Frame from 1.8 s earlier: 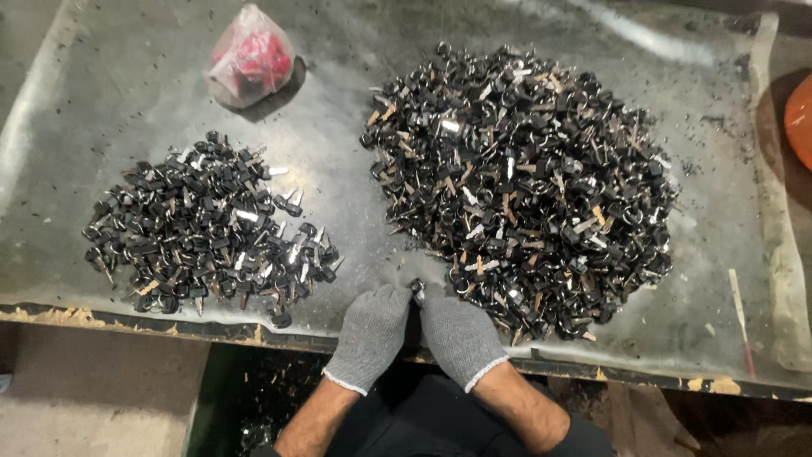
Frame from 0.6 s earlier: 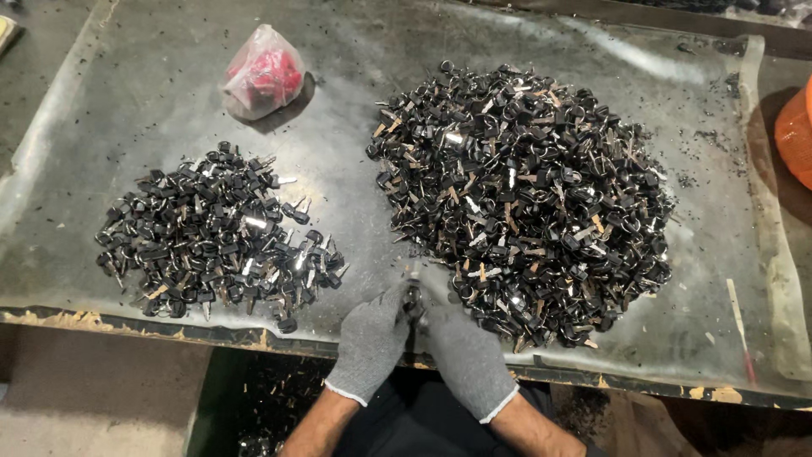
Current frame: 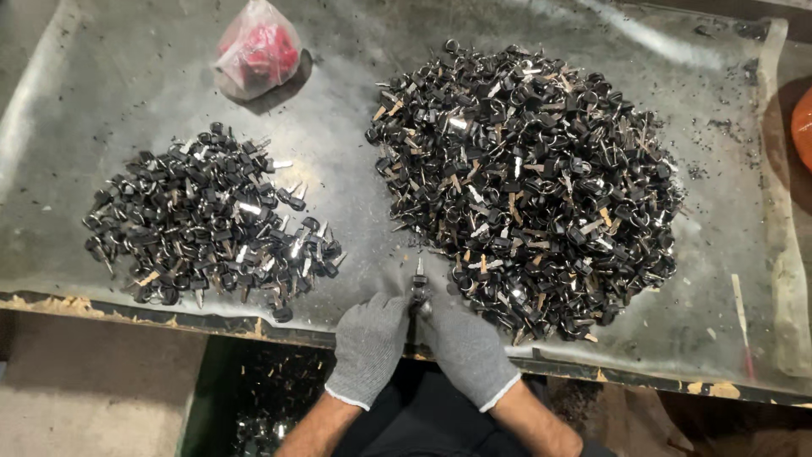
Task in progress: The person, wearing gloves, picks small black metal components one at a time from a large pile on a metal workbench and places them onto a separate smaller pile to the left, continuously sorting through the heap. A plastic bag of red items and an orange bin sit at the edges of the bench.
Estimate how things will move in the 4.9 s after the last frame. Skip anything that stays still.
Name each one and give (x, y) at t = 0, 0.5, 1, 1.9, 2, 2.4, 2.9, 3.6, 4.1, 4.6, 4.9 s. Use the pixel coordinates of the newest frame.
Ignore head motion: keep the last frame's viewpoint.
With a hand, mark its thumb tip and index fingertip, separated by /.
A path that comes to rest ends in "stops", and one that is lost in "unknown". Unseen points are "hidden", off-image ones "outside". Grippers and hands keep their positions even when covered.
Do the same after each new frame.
small metal trimming tool: (425, 310) (419, 312) (438, 317) (429, 319) (430, 321) (428, 318) (442, 318) (471, 342) (449, 354) (479, 356) (474, 362)
small pile of black-headed keys: (206, 221) (206, 221) (206, 221) (202, 217) (200, 216) (187, 212) (172, 212) (184, 204) stops
left hand: (403, 314)/(406, 301) (408, 319)/(401, 321) (404, 315)/(397, 308) (349, 310)/(328, 263) (351, 297)/(342, 257) (311, 237)/(291, 197) (307, 208)/(278, 175) (263, 247)/(213, 217) (426, 340)/(424, 322) (441, 300)/(456, 278) (414, 300)/(418, 277)
right hand: (426, 321)/(439, 299) (420, 317)/(431, 317) (430, 325)/(439, 284) (416, 321)/(428, 291) (415, 321)/(426, 298) (416, 323)/(425, 294) (426, 321)/(437, 288) (452, 335)/(469, 320) (430, 345)/(442, 338) (465, 341)/(478, 354) (460, 349)/(476, 347)

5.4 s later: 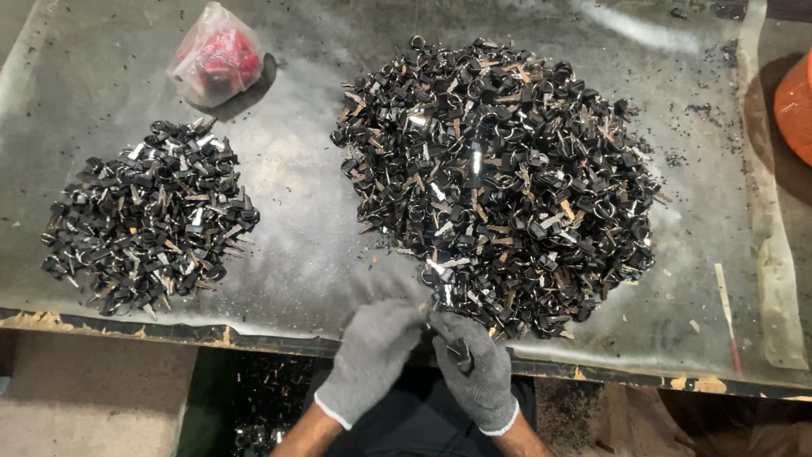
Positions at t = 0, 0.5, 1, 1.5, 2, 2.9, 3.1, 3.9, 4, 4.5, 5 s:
small metal trimming tool: (459, 353) (452, 352) (428, 322) (411, 311) (421, 317) (404, 324) (405, 322) (416, 322) (412, 325) (407, 322) (415, 315)
black-headed keys on a ring: (428, 314) (420, 347) (413, 307) (406, 301) stops
left hand: (418, 333)/(424, 313) (409, 353)/(410, 337) (396, 313)/(382, 285) (391, 316)/(393, 304) (397, 314)/(395, 298) (384, 325)/(394, 299) (384, 325)/(398, 303) (392, 322)/(385, 315) (387, 317)/(385, 306) (383, 327)/(393, 302) (393, 326)/(395, 311)
right hand: (442, 346)/(459, 329) (429, 361)/(444, 330) (425, 342)/(439, 328) (418, 321)/(438, 303) (422, 333)/(435, 328) (425, 328)/(429, 298) (419, 328)/(431, 315) (412, 337)/(426, 317) (431, 341)/(432, 303) (403, 343)/(416, 321) (421, 336)/(430, 297)

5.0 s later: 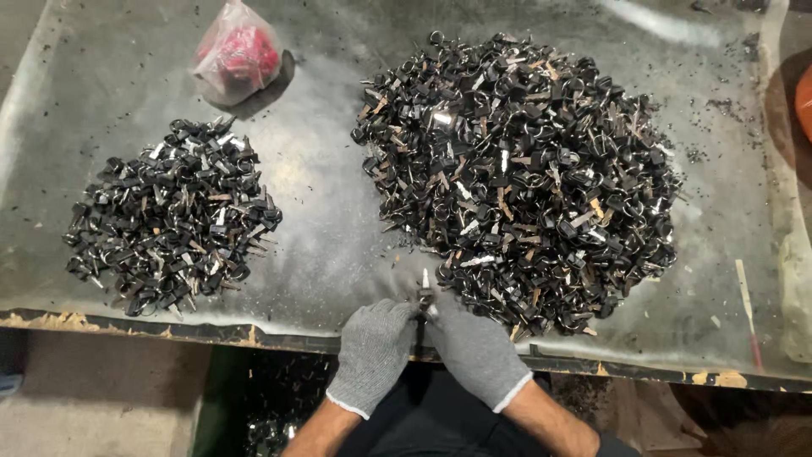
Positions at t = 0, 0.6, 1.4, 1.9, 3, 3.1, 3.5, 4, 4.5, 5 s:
black-headed keys on a ring: (425, 294) (426, 301) (424, 298) (427, 297) (429, 302) (428, 299) (323, 278) hidden hidden hidden
left hand: (412, 323)/(413, 308) (415, 292)/(430, 260) (411, 316)/(411, 309) (406, 315)/(418, 294) (415, 324)/(409, 324) (415, 320)/(408, 323) (383, 293)/(374, 296) (436, 284)/(441, 271) (412, 308)/(410, 293) (406, 311)/(410, 279)
right hand: (438, 333)/(446, 293) (433, 338)/(444, 324) (435, 321)/(447, 298) (442, 324)/(447, 321) (436, 327)/(450, 291) (437, 326)/(443, 294) (426, 330)/(438, 315) (438, 334)/(450, 308) (437, 325)/(444, 311) (440, 323)/(453, 314)

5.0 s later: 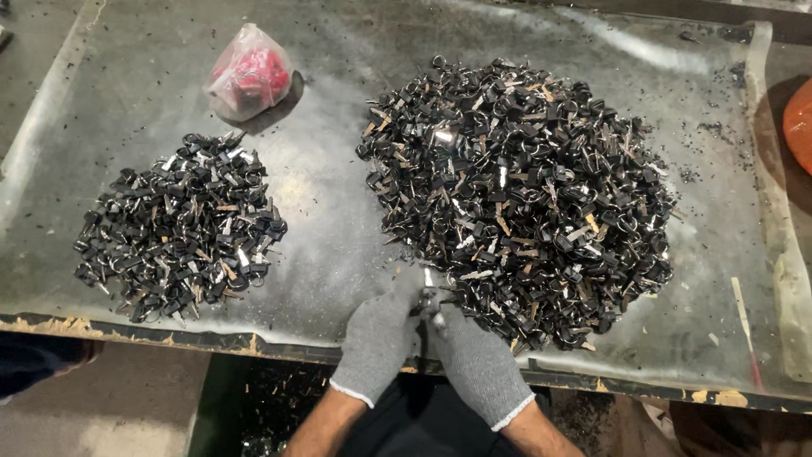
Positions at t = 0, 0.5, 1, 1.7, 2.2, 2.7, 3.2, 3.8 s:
small metal trimming tool: (438, 321) (427, 317) (425, 314) (424, 324) (437, 328) (432, 320) (429, 348) (424, 316)
black-headed keys on a ring: (429, 296) (424, 295) (423, 304) (417, 291) (422, 306) (420, 304) (423, 318) (420, 305)
left hand: (406, 325)/(410, 293) (410, 322)/(409, 309) (405, 324)/(411, 310) (405, 328)/(416, 302) (408, 325)/(402, 323) (411, 326)/(409, 323) (417, 319)/(428, 283) (403, 325)/(406, 312)
right hand: (440, 337)/(452, 329) (439, 329)/(452, 323) (433, 323)/(441, 301) (439, 336)/(446, 326) (440, 345)/(448, 322) (436, 331)/(450, 319) (432, 365)/(446, 325) (417, 333)/(431, 315)

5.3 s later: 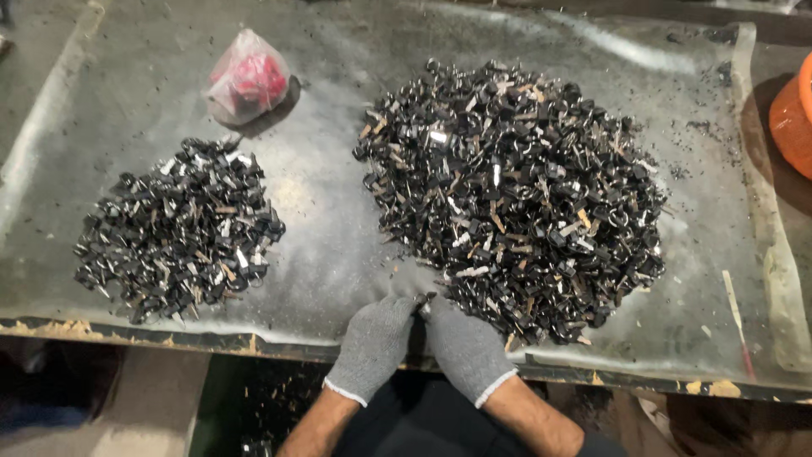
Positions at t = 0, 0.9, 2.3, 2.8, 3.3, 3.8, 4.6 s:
small metal trimming tool: (425, 310) (417, 320) (426, 321) (425, 333) (424, 335) (427, 329) (431, 320)
black-headed keys on a ring: (425, 300) (426, 296) (277, 234) stops
black-headed keys on a ring: hidden hidden hidden hidden (429, 289) (437, 306) (423, 298)
left hand: (405, 321)/(412, 305) (400, 323)/(415, 303) (379, 282)/(380, 278) (437, 288)/(450, 268) (428, 306)/(427, 283) (433, 314)/(435, 298) (405, 322)/(404, 312)
right hand: (434, 319)/(441, 307) (431, 330)/(435, 305) (431, 337)/(438, 299) (434, 352)/(439, 326) (430, 353)/(437, 331) (437, 357)/(440, 337) (424, 336)/(433, 308)

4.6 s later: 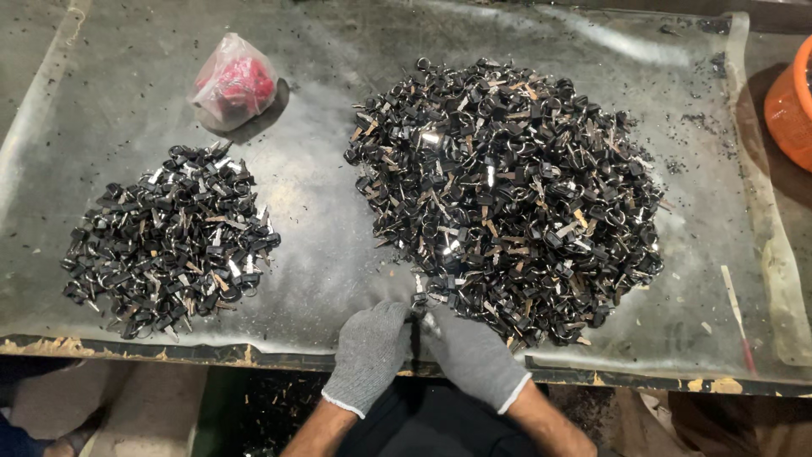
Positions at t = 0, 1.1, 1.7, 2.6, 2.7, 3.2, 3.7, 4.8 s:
small metal trimming tool: (429, 322) (432, 322) (431, 330) (441, 331) (436, 341) (430, 353) (428, 331) (431, 321)
black-headed keys on a ring: (420, 301) (414, 304) (421, 315) (426, 318) (422, 321) (425, 322) (424, 313) (421, 307)
left hand: (402, 325)/(402, 315) (401, 327)/(402, 294) (406, 332)/(403, 325) (411, 342)/(408, 335) (402, 325)/(412, 307) (414, 332)/(411, 310) (405, 333)/(405, 320) (405, 330)/(404, 318)
right hand: (422, 339)/(431, 310) (432, 334)/(442, 326) (437, 343)/(447, 326) (439, 348)/(445, 317) (437, 357)/(442, 323) (428, 374)/(437, 355) (424, 345)/(435, 326) (429, 336)/(440, 323)

